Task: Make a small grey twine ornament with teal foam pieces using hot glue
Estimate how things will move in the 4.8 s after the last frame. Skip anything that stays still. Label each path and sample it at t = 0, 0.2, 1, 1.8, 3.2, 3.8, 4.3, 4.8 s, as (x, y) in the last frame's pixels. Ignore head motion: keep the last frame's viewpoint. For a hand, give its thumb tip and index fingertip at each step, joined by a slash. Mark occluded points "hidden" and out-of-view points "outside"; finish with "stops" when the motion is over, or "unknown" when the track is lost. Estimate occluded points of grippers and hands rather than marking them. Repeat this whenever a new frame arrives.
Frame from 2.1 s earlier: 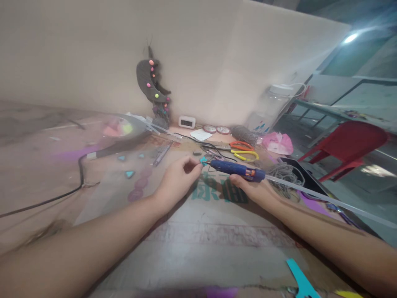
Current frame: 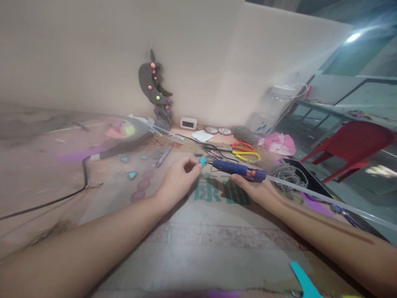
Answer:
blue hot glue gun: (238, 169) (238, 169) (238, 169) (238, 171) (217, 128) stops
small teal foam flower piece: (203, 162) (203, 162) (204, 163) (204, 162) (198, 155) (200, 157) (205, 161) (207, 164)
right hand: (230, 173)/(226, 172) (230, 173)/(226, 172) (230, 174)/(232, 178) (230, 176)/(234, 183) (219, 148)/(215, 145) (215, 162)/(213, 164) (208, 169)/(212, 164) (207, 167)/(210, 169)

